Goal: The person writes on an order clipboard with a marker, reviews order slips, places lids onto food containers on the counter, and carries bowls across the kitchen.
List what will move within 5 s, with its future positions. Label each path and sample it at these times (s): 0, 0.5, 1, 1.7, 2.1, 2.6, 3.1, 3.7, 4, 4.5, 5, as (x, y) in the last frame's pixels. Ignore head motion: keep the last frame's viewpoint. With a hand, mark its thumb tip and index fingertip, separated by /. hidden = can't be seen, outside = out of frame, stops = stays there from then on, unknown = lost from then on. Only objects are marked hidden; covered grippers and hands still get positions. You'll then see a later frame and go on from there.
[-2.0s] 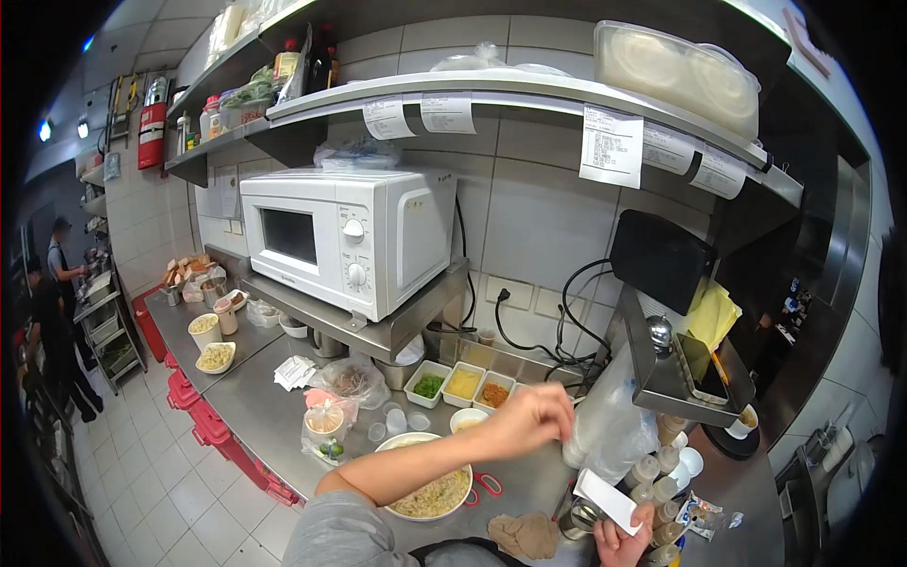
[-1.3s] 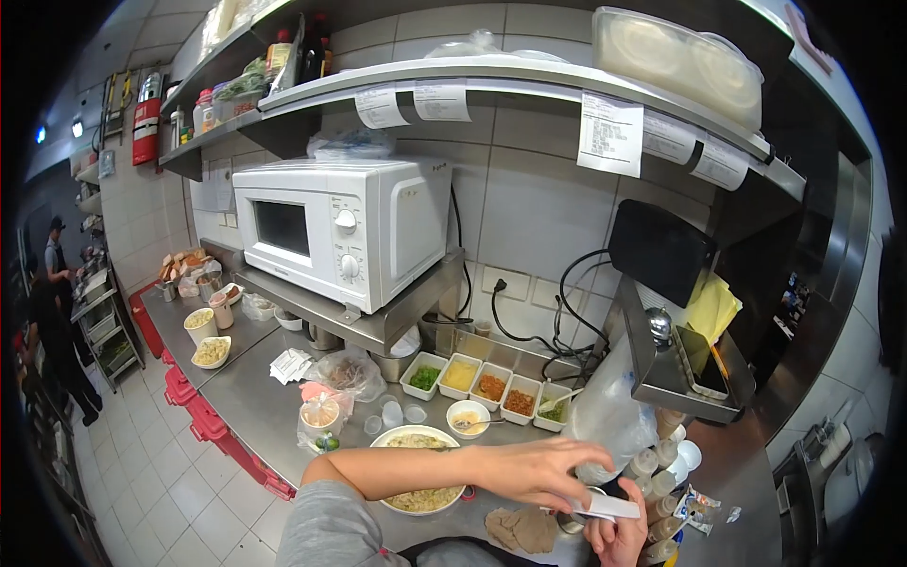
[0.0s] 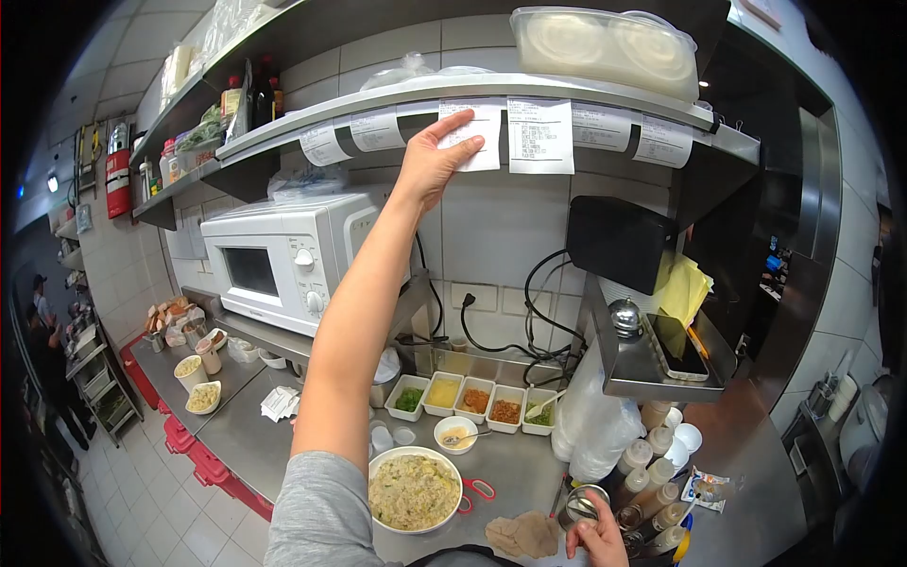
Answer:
short curled order slip: hidden (638, 203) (638, 203) (646, 201) (654, 195) (643, 254) (450, 246) (344, 245) (351, 218) (372, 155) (359, 141)
short curled order slip: hidden hidden hidden hidden hidden (613, 283) (463, 218) (307, 171) (291, 203) (298, 229) (294, 220)
small printed order slip: (376, 130) (376, 130) (376, 130) (376, 130) (376, 130) (376, 130) (376, 130) (376, 130) (376, 130) (376, 130) (417, 113)
left hand: (483, 140)/(477, 119) (560, 145)/(551, 107) (586, 245)/(598, 225) (638, 191)/(618, 202) (650, 192)/(640, 203) (626, 240)/(635, 262) (398, 189)/(474, 244) (305, 190)/(314, 153) (275, 180)/(294, 198) (310, 202)/(311, 199) (304, 194)/(308, 160)
right hand: (582, 524)/(589, 493) (576, 523)/(580, 500) (568, 532)/(560, 515) (601, 537)/(596, 525) (602, 534)/(596, 523) (689, 378)/(681, 342) (474, 241)/(488, 213) (370, 244)/(363, 236) (373, 221)/(367, 208) (391, 159)/(380, 141) (383, 137)/(369, 116)

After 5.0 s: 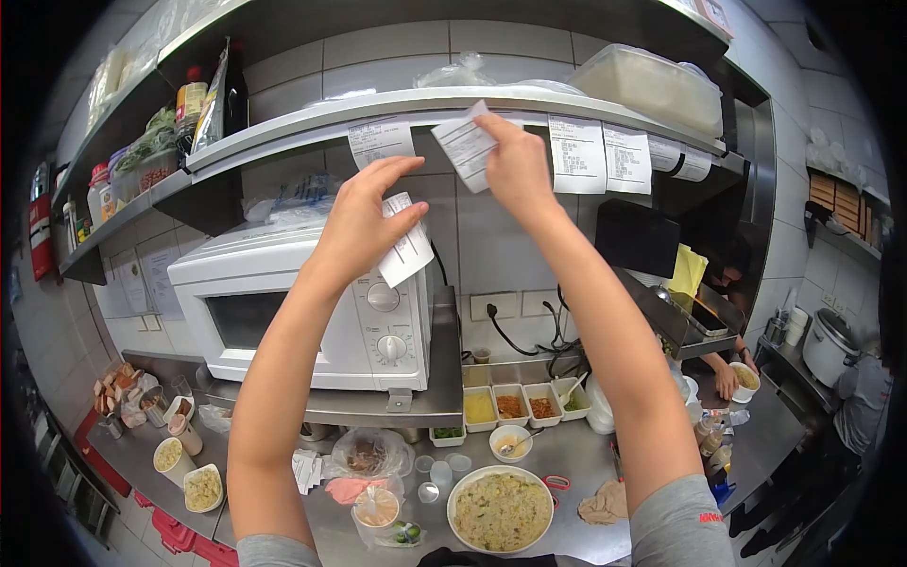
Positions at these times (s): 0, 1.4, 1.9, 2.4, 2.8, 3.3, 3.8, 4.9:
short curled order slip: (466, 146) (580, 213) (569, 211) (569, 212) (569, 212) (571, 210) (570, 211) (572, 218)
short curled order slip: (404, 244) (547, 220) hidden hidden hidden hidden hidden hidden
left hand: (422, 209)/(423, 162) (561, 171)/(564, 193) (565, 185)/(563, 188) (565, 185)/(563, 191) (565, 186)/(563, 192) (567, 186)/(563, 189) (566, 185)/(563, 189) (574, 191)/(576, 195)
right hand: (503, 146)/(481, 118) (600, 229)/(589, 203) (624, 251)/(620, 222) (734, 481)/(738, 481) (723, 483)/(724, 483) (739, 486)/(735, 486) (729, 503)/(731, 501) (584, 180)/(594, 177)

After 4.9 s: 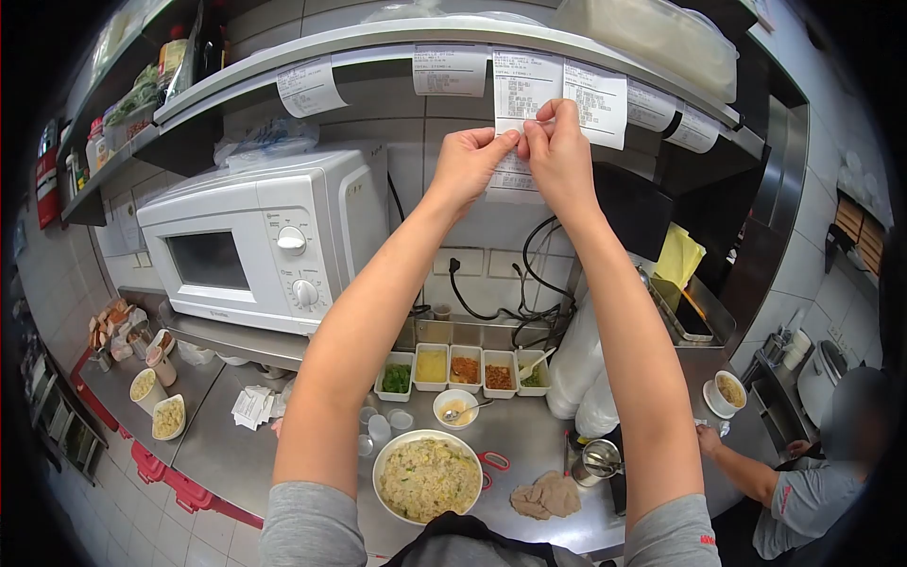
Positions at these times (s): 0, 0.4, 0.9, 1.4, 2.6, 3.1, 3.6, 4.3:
short curled order slip: (513, 167) (505, 166) (506, 162) (463, 206) hidden hidden hidden hidden
left hand: (515, 134)/(522, 140) (503, 125)/(518, 136) (492, 118)/(511, 130) (419, 157)/(456, 172) outside/(270, 545) outside unknown
right hand: (528, 121)/(542, 119) (511, 120)/(536, 123) (523, 143)/(557, 152) (514, 103)/(504, 80) (304, 425)/(279, 404) outside outside unknown

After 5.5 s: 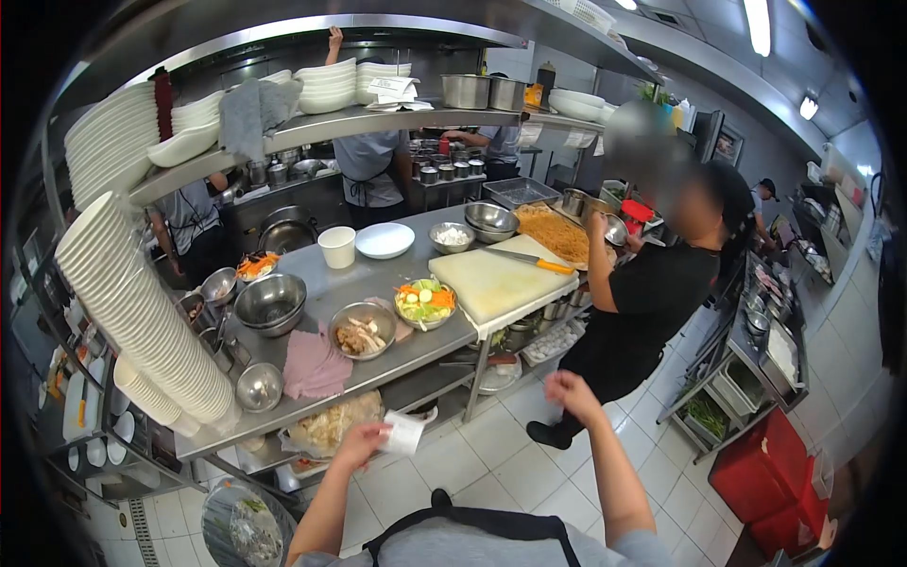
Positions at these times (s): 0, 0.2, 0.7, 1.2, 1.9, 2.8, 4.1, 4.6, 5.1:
short curled order slip: (401, 432) (415, 330) (493, 172) (534, 141) hidden hidden hidden hidden hidden
left hand: (388, 441)/(393, 430) (399, 336)/(402, 322) (481, 173)/(484, 166) (510, 142)/(516, 135) (494, 175)/(491, 167) outside unknown
right hand: (547, 392)/(545, 387) (518, 298)/(514, 295) (536, 135)/(545, 136) (539, 132)/(537, 131) (546, 148)/(551, 145) outside unknown

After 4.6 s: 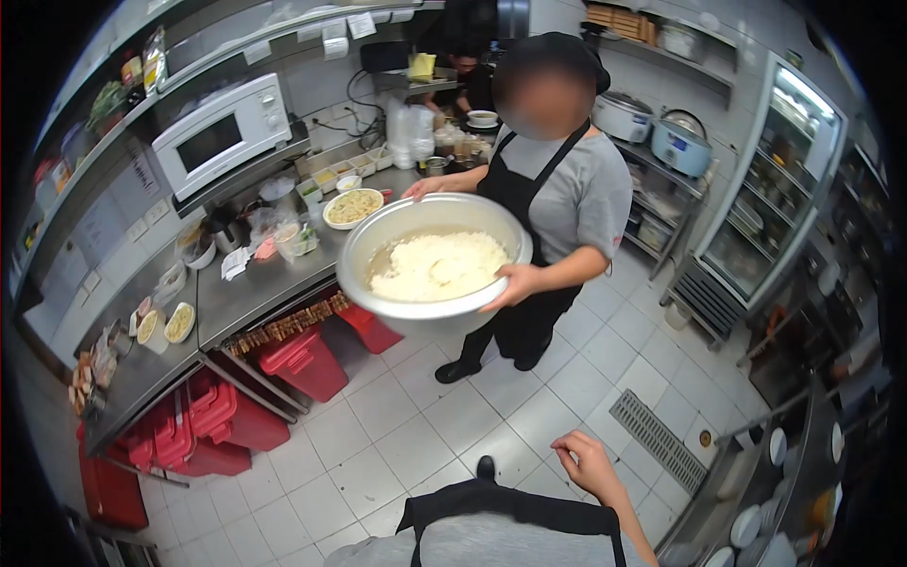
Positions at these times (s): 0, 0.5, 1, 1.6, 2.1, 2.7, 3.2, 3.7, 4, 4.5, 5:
left hand: (386, 538)/(385, 536) (512, 416)/(512, 413) (483, 439)/(478, 441) (474, 389)/(473, 392) (443, 342)/(442, 342) (345, 317)/(341, 318) (283, 261)/(281, 262) (264, 153)/(262, 149) (245, 58)/(239, 63) (232, 52)/(227, 61) (283, 183)/(281, 178)
right hand: (560, 451)/(557, 448) (626, 370)/(622, 366) (628, 302)/(623, 301) (536, 253)/(531, 254) (485, 234)/(482, 235) (405, 208)/(400, 199) (400, 201)/(398, 195) (401, 199)/(397, 194) (402, 202)/(399, 197) (402, 199)/(399, 195) (380, 193)/(380, 196)

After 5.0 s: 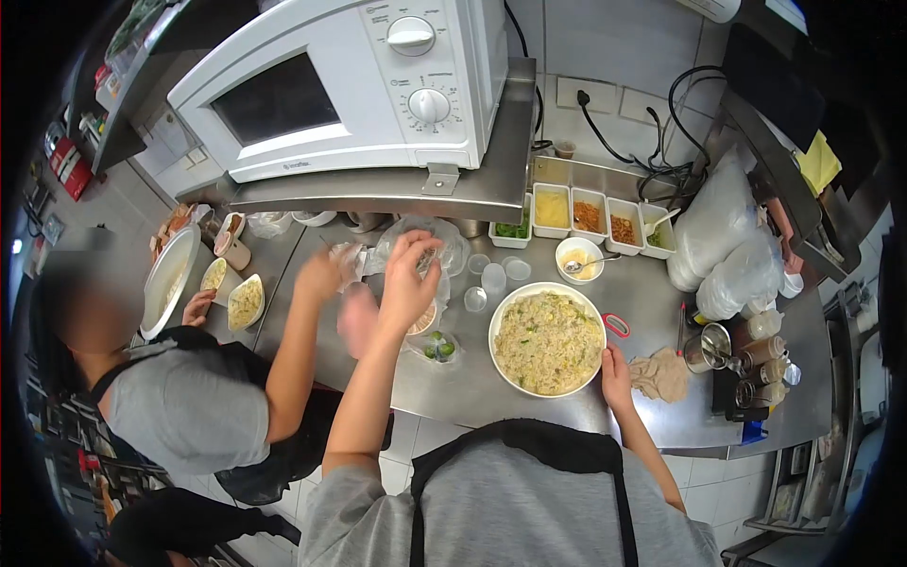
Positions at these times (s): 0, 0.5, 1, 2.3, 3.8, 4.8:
plastic-lined white container of meat: (429, 251) (429, 251) (401, 246) (640, 402) (642, 414) (659, 396)
small clear plastic bag: (422, 264) (393, 239) hidden (688, 420) (667, 344) (647, 313)
left hand: (427, 259)/(429, 245) (398, 245)/(377, 245) (371, 257)/(371, 258) (609, 411)/(607, 395) (652, 349)/(650, 361) (652, 327)/(651, 335)
right hand: (607, 352)/(606, 344) (619, 351)/(610, 351) (630, 349)/(620, 350) (710, 390)/(711, 385) (669, 369)/(665, 373) (690, 372)/(673, 366)

